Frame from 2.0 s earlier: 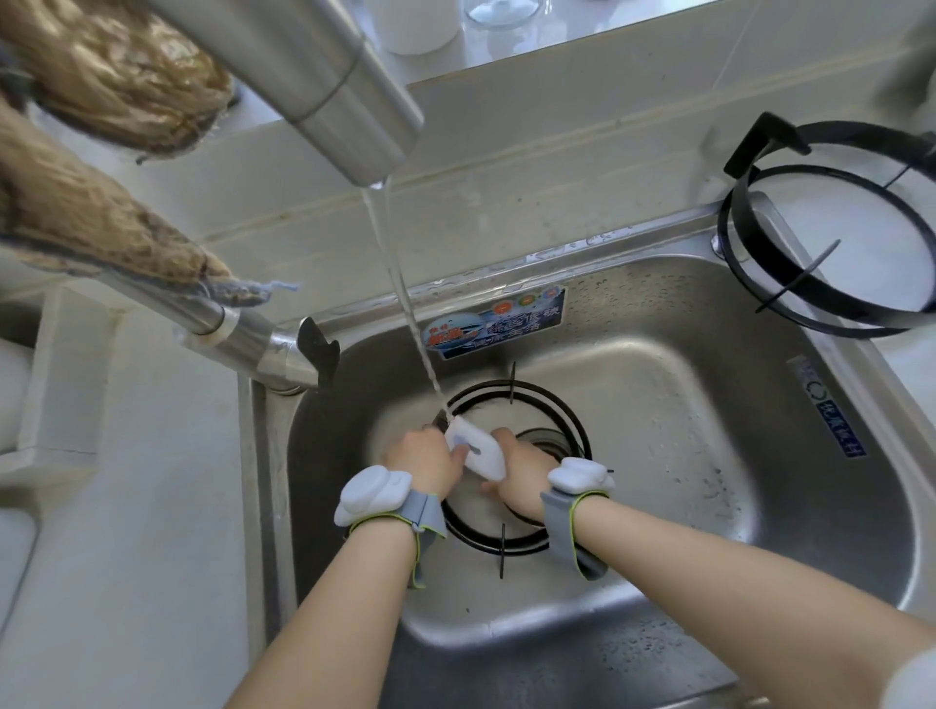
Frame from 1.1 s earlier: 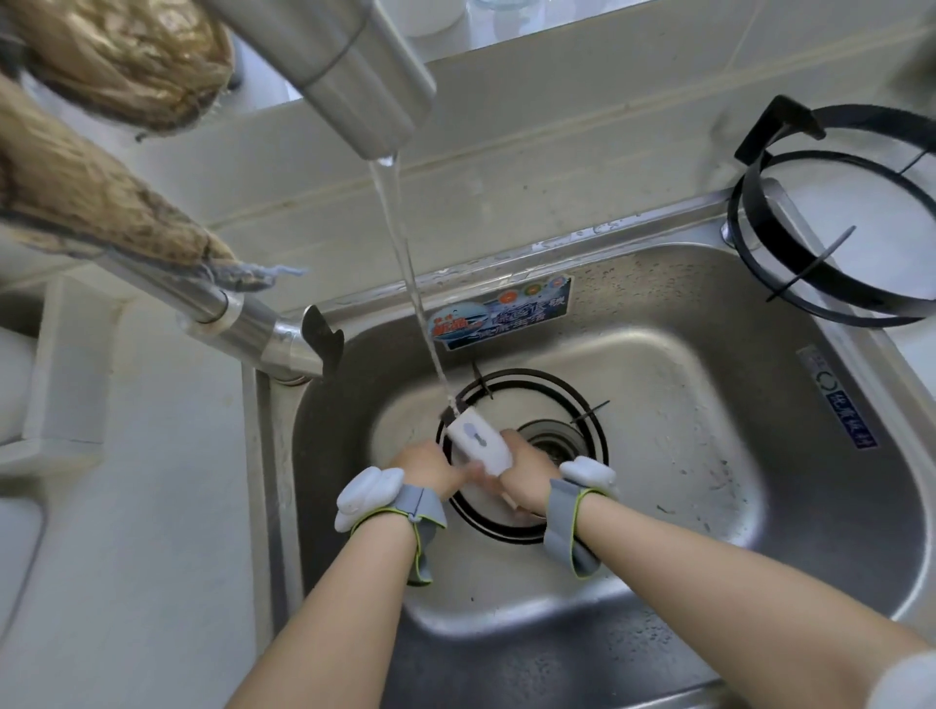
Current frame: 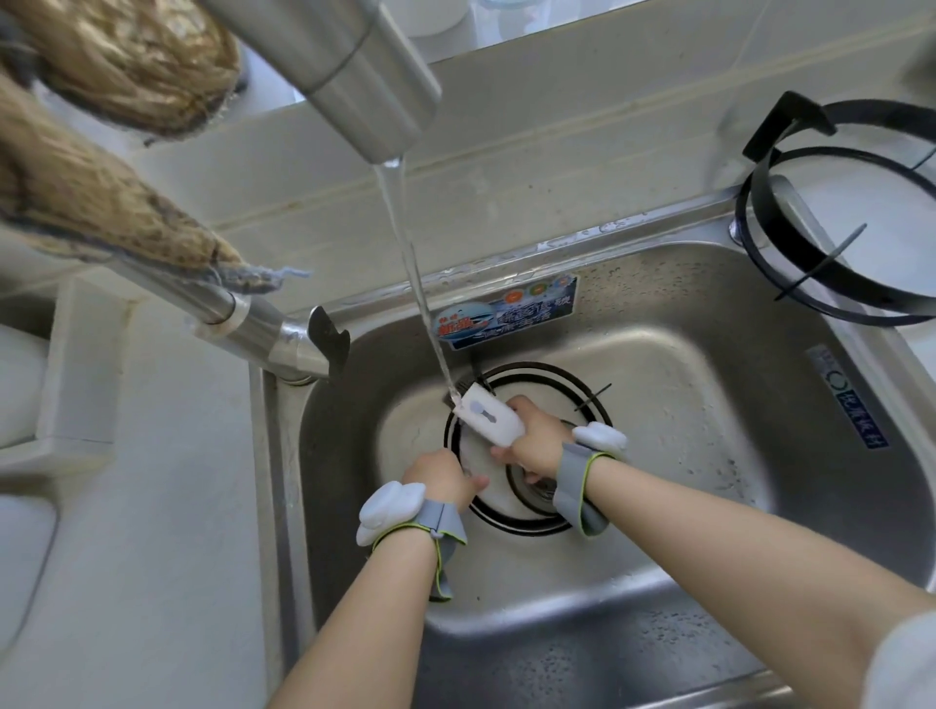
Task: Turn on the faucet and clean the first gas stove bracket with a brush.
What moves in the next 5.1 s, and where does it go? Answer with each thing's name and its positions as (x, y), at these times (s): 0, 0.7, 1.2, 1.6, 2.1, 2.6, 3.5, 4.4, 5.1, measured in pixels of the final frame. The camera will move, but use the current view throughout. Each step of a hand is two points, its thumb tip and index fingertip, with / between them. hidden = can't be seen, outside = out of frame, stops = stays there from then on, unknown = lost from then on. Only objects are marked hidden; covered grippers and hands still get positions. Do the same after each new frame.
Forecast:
white cleaning brush with dark bristles: (488, 415) (500, 454) (506, 467) (508, 442) (500, 448) (501, 435) (510, 418) (492, 437) (486, 458)
left hand: (483, 475)/(455, 489) (466, 471)/(461, 468) (463, 480)/(459, 478) (461, 480)/(451, 457) (461, 479)/(449, 447) (463, 481)/(449, 450) (469, 492)/(450, 476) (473, 453)/(442, 463) (466, 453)/(446, 468)
right hand: (493, 450)/(501, 417) (533, 495)/(518, 460) (527, 488)/(523, 459) (528, 466)/(520, 436) (516, 472)/(518, 441) (494, 466)/(508, 446) (508, 451)/(517, 430) (516, 460)/(508, 429) (509, 474)/(490, 434)

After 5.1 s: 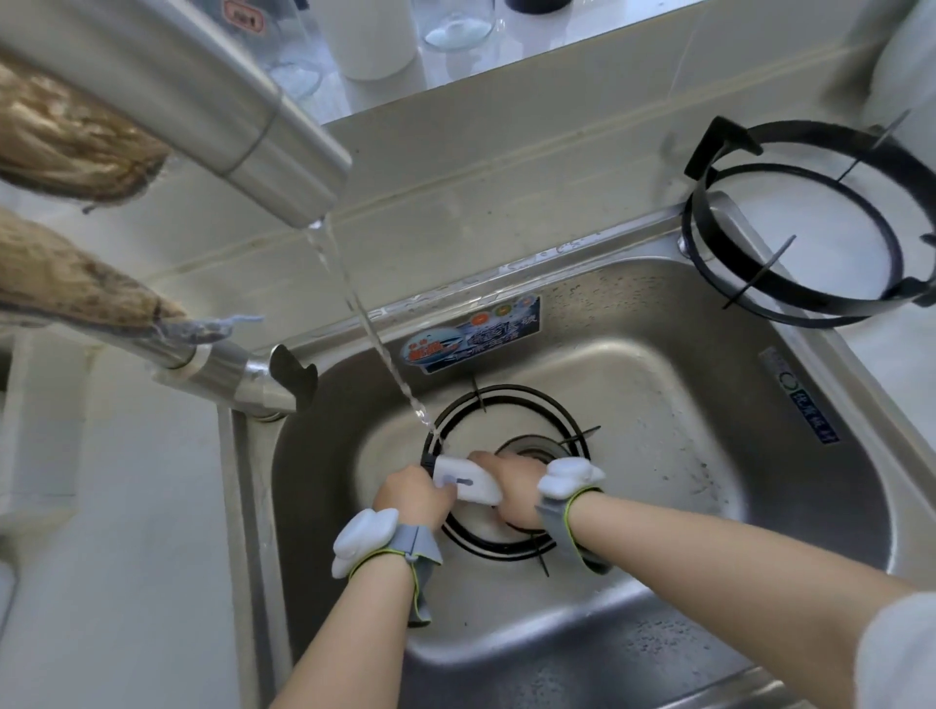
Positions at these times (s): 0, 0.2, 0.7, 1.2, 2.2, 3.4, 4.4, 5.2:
black round gas stove bracket: (506, 471) (504, 469) (506, 470) (519, 465) (515, 471) (517, 472) (515, 469) (525, 478)
white cleaning brush with dark bristles: (465, 479) (471, 445) (464, 471) (479, 484) (477, 471) (478, 469) (483, 439) (493, 442)
left hand: (445, 476)/(426, 493) (445, 477)/(423, 495) (446, 478)/(428, 499) (446, 483)/(421, 467) (429, 491)/(430, 485) (430, 487)/(428, 483) (430, 488)/(429, 488) (456, 469)/(438, 478)
right hand: (489, 494)/(468, 455) (483, 470)/(478, 432) (483, 487)/(474, 453) (503, 505)/(489, 467) (498, 494)/(484, 451) (498, 492)/(486, 447) (497, 471)/(497, 427) (505, 478)/(504, 432)

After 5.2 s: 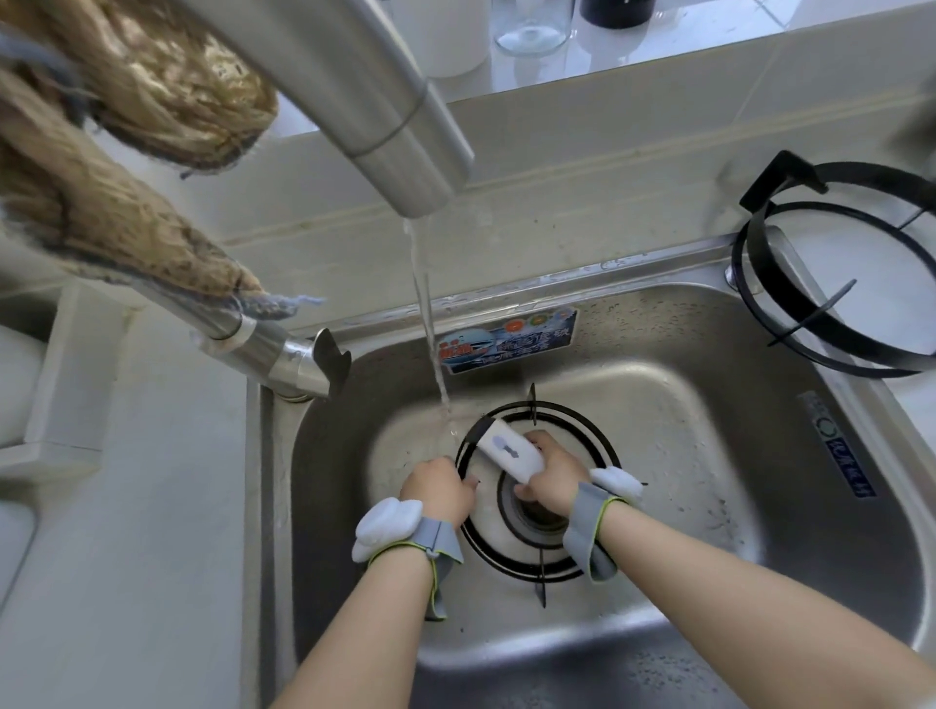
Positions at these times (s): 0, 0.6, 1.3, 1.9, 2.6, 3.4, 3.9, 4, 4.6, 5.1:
black round gas stove bracket: (538, 491) (536, 488) (533, 487) (521, 482) (518, 480) (519, 479) (534, 477) (541, 473) (530, 488) (529, 490)
white cleaning brush with dark bristles: (509, 450) (493, 475) (505, 441) (481, 494) (487, 455) (487, 456) (486, 470) (494, 483) (487, 486) (499, 444)
left hand: (470, 472)/(450, 479) (461, 477)/(442, 485) (462, 477)/(441, 486) (473, 510)/(457, 528) (444, 507)/(429, 487) (447, 504)/(430, 484) (475, 524)/(462, 515) (500, 533)/(479, 529) (481, 477)/(444, 464) (472, 483)/(441, 471)
right hand: (518, 488)/(520, 441) (507, 504)/(502, 452) (512, 476)/(518, 435) (507, 522)/(489, 481) (498, 490)/(495, 444) (488, 489)/(495, 449) (492, 509)/(495, 467) (508, 519)/(504, 476) (494, 513)/(492, 480) (508, 477)/(516, 432)

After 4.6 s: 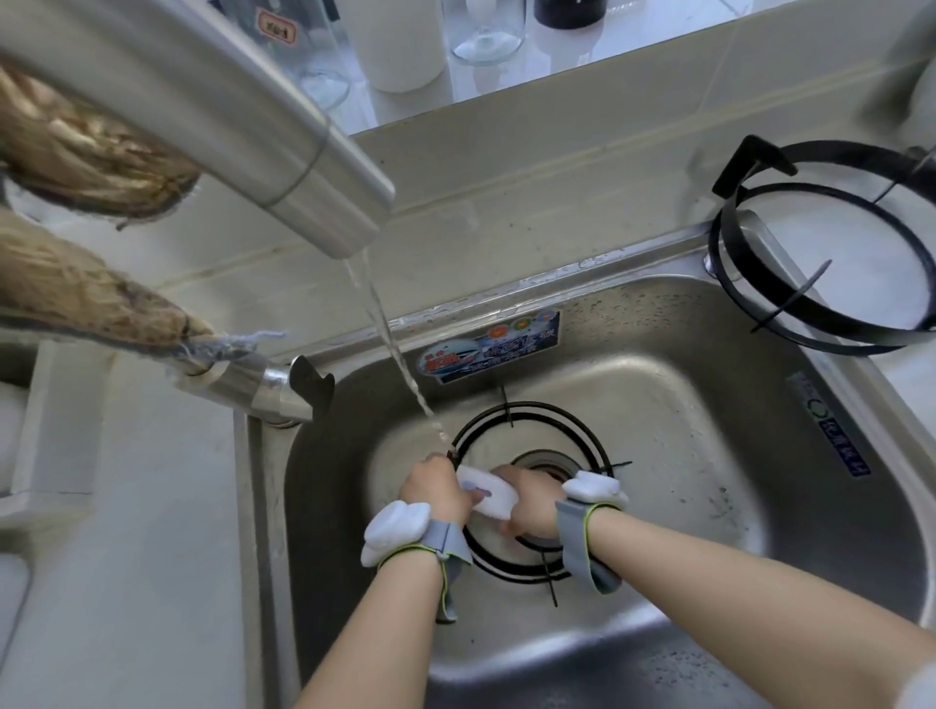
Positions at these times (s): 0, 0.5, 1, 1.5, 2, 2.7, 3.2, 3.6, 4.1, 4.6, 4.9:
black round gas stove bracket: (529, 491) (528, 493) (532, 492) (532, 491) (528, 489) (511, 506) (446, 527) (449, 525) (443, 489) (459, 476) (457, 483)
white cleaning brush with dark bristles: (487, 493) (496, 449) (509, 455) (520, 463) (468, 483) (521, 384) (485, 417) (505, 404) (471, 332) (485, 365) (471, 366)
left hand: (479, 485)/(441, 475) (471, 491)/(439, 482) (473, 490)/(439, 482) (464, 461)/(457, 496) (403, 484)/(476, 500) (444, 467)/(425, 453) (398, 425)/(417, 455) (411, 457)/(431, 465) (394, 428)/(413, 454) (372, 393)/(415, 441) (370, 391)/(411, 443)
right hand: (496, 520)/(492, 486) (506, 482)/(512, 436) (486, 482)/(511, 477) (507, 488)/(523, 495) (452, 467)/(440, 524) (499, 382)/(489, 393) (464, 448)/(455, 420) (533, 444)/(500, 359) (443, 348)/(455, 346) (458, 385)/(459, 382) (448, 392)/(448, 393)

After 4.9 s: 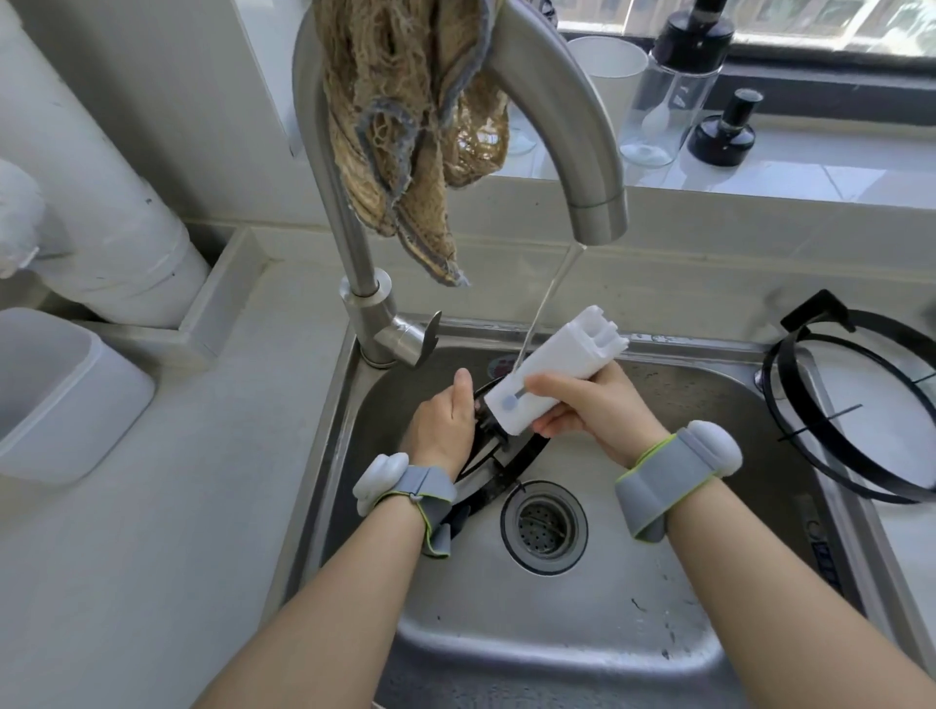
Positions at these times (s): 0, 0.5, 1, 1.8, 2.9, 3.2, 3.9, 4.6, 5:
black round gas stove bracket: (494, 465) (483, 495) (478, 495) (483, 494) (483, 493) (484, 488) (491, 489) (497, 493) (503, 495)
white cleaning brush with dark bristles: (553, 371) (549, 403) (571, 388) (564, 394) (571, 397) (563, 378) (567, 382) (535, 367) (501, 362)
left hand: (457, 366)/(469, 419) (463, 428)/(462, 461) (458, 416)/(459, 473) (507, 460)/(470, 447) (508, 448)/(471, 438) (508, 446)/(470, 438) (521, 448)/(484, 439) (525, 450)/(488, 436) (527, 453)/(492, 438)
right hand: (527, 384)/(527, 385) (523, 419)/(528, 422) (544, 401)/(550, 404) (537, 416)/(540, 392) (540, 411)/(556, 413) (527, 393)/(548, 397) (553, 412)/(565, 404) (522, 395)/(528, 383) (498, 391)/(505, 378)

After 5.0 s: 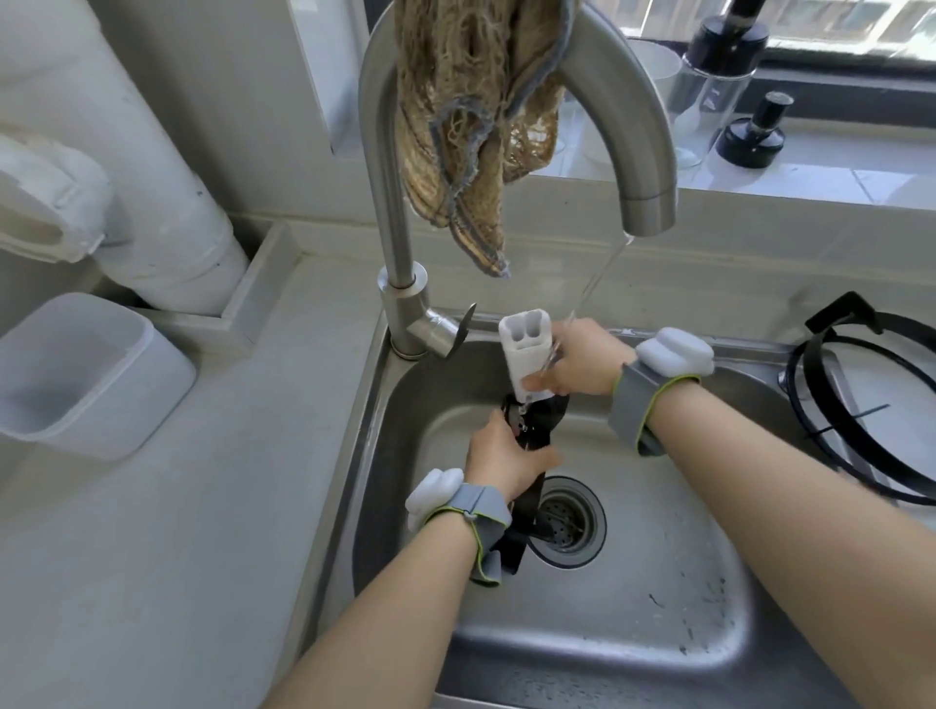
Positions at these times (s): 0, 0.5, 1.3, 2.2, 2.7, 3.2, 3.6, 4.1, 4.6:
black round gas stove bracket: (526, 485) (521, 490) (522, 489) (521, 489) (524, 482) (516, 483) (515, 474) (521, 472) (499, 481)
white cleaning brush with dark bristles: (528, 355) (562, 356) (605, 395) (580, 356) (582, 377) (573, 402) (573, 366) (579, 381) (591, 415)
left hand: (551, 445)/(516, 430) (549, 444)/(513, 432) (547, 444)/(507, 436) (544, 443)/(505, 434) (499, 408)/(504, 435) (485, 404)/(497, 440) (482, 408)/(502, 447) (472, 383)/(508, 393) (501, 410)/(523, 424)
right hand: (525, 383)/(531, 371) (540, 379)/(554, 373) (577, 405)/(590, 405) (552, 374)/(561, 377) (557, 395)/(569, 392) (548, 425)/(554, 420) (547, 385)/(555, 389) (559, 370)/(550, 375) (572, 409)/(556, 405)

